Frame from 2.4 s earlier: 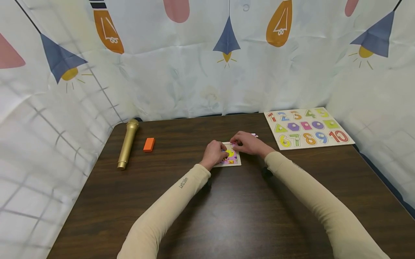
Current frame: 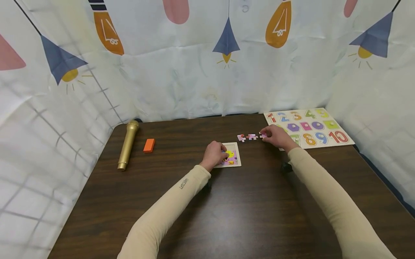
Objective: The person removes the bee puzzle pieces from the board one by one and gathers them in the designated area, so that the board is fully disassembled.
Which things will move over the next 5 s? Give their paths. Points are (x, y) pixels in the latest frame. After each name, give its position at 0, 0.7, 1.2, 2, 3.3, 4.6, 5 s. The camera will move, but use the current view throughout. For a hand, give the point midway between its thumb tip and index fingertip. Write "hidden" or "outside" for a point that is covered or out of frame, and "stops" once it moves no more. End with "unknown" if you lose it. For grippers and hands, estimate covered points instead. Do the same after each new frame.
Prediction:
left hand: (221, 154) (221, 154) (221, 154) (219, 154) (208, 155) stops
right hand: (257, 136) (257, 136) (243, 141) (230, 153) (213, 152) stops

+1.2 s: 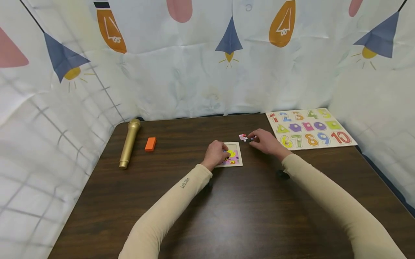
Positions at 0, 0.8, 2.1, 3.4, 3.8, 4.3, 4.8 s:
left hand: (223, 153) (221, 154) (209, 155) stops
right hand: (245, 141) (231, 153) (215, 152) (213, 153) (212, 153) (213, 151) (214, 149)

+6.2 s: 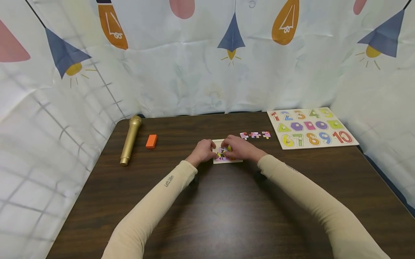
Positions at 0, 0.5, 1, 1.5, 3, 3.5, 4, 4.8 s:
pale blue and pink jigsaw piece: (222, 150) (225, 148) (228, 147) (230, 146) (248, 145) (247, 145) (247, 146) hidden
right hand: (217, 151) (219, 150) (220, 150) (221, 148) (240, 147) (240, 147) (239, 147) (229, 151)

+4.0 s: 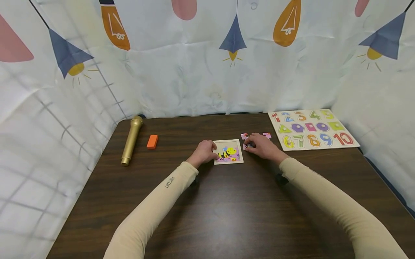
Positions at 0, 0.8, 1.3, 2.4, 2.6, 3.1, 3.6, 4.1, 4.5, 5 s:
right hand: (240, 148) (230, 151) (225, 156) (216, 153) (215, 153) (215, 152) (216, 150) (220, 152) stops

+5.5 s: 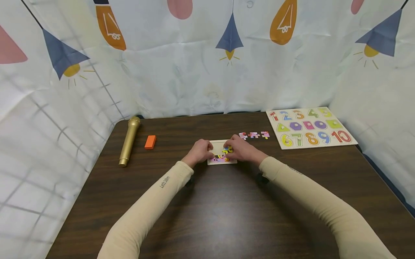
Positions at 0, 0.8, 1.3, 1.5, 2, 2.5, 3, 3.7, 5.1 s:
blue, yellow and black jigsaw piece: (228, 149) (229, 149) (233, 147) (240, 145) (257, 144) (257, 144) (257, 144) hidden (257, 145)
right hand: (219, 153) (219, 153) (225, 150) (232, 147) (250, 145) (251, 146) (250, 146) (237, 146) (219, 153)

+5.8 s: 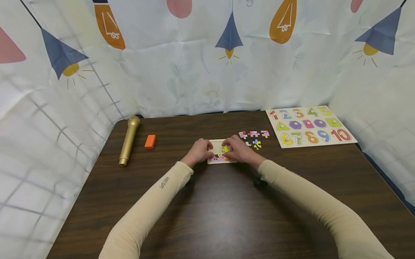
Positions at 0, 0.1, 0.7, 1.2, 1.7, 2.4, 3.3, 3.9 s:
left hand: (207, 153) (207, 153) (207, 153) (207, 153) (216, 156) stops

